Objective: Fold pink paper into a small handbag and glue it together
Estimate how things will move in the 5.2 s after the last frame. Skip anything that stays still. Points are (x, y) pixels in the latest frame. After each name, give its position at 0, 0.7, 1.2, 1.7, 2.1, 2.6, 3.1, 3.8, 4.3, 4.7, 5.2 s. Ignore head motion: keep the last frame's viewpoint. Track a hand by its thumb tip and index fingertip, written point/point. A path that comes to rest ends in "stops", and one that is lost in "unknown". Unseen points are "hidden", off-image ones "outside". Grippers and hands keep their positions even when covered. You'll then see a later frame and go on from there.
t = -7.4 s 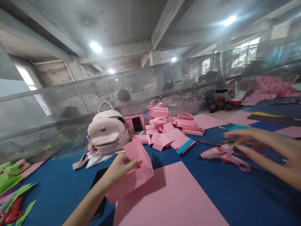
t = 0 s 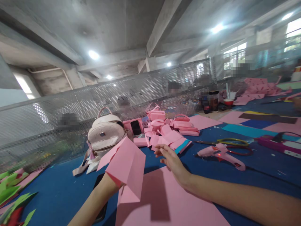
folded pink paper handbag body: (126, 165) (129, 167) (130, 168) (129, 167) (129, 168) (129, 167) (123, 155) (131, 158) (132, 158) (131, 158) (121, 154)
left hand: (128, 158)/(127, 152) (139, 169)/(139, 175) (135, 177)/(139, 180) (135, 174)/(140, 178) (136, 177)/(138, 182) (137, 173)/(140, 179) (130, 162)/(132, 169) (137, 166)/(138, 164) (139, 165)/(142, 165) (138, 165)/(141, 167) (129, 158)/(129, 156)
right hand: (159, 148)/(156, 148) (158, 159)/(157, 159) (159, 161)/(156, 161) (160, 161)/(156, 161) (160, 163)/(157, 162) (159, 164)/(156, 163) (159, 164)/(155, 163) (152, 164)/(151, 159) (153, 160)/(156, 162) (155, 156)/(160, 162) (156, 153)/(160, 157)

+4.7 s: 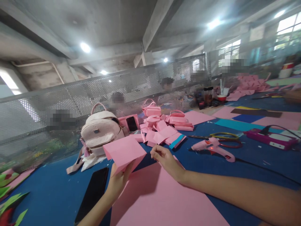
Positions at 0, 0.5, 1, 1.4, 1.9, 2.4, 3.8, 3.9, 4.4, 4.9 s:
folded pink paper handbag body: (126, 154) (116, 151) (95, 145) (103, 146) (104, 147) (106, 148) (106, 149) (106, 148) (109, 149) (109, 148)
left hand: (132, 160)/(136, 162) (124, 154)/(123, 152) (105, 144)/(104, 142) (111, 148)/(115, 147) (113, 149)/(115, 153) (115, 150)/(118, 153) (114, 149)/(118, 147) (114, 149)/(117, 146) (117, 151)/(121, 151) (117, 151)/(121, 150)
right hand: (150, 151)/(155, 157) (151, 148)/(155, 152) (139, 153)/(139, 153) (135, 161)/(134, 157) (142, 161)/(139, 164) (135, 161)/(133, 156) (130, 158)/(129, 159) (130, 152)/(132, 152) (129, 145)/(128, 142) (130, 138)/(133, 139)

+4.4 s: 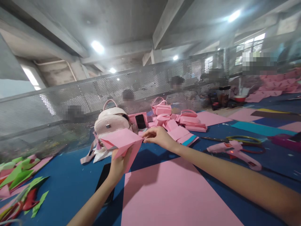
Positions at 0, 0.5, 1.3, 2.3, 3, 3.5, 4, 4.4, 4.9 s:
right hand: (143, 142)/(141, 138) (144, 135)/(147, 136) (144, 136)/(147, 137) (145, 132)/(154, 138) (145, 143)/(146, 143) (144, 140)/(146, 141) (145, 139)/(149, 136) (147, 132)/(147, 132) (147, 133)/(147, 131)

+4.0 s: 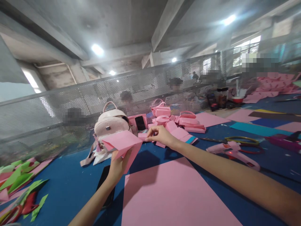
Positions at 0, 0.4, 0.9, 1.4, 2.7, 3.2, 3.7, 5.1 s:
folded pink paper handbag body: (123, 146) (123, 146) (123, 146) (129, 154) (126, 149) stops
left hand: (131, 148)/(133, 151) (131, 148)/(133, 154) (131, 148)/(133, 153) (133, 163)/(142, 160) (148, 158)/(147, 149) (147, 156)/(147, 159) (141, 151)/(140, 153) (143, 151)/(139, 151)
right hand: (144, 140)/(148, 138) (146, 133)/(146, 134) (146, 134)/(146, 132) (146, 129)/(147, 130) (144, 142)/(144, 143) (142, 148)/(139, 147) (143, 145)/(140, 143) (140, 152)/(139, 151)

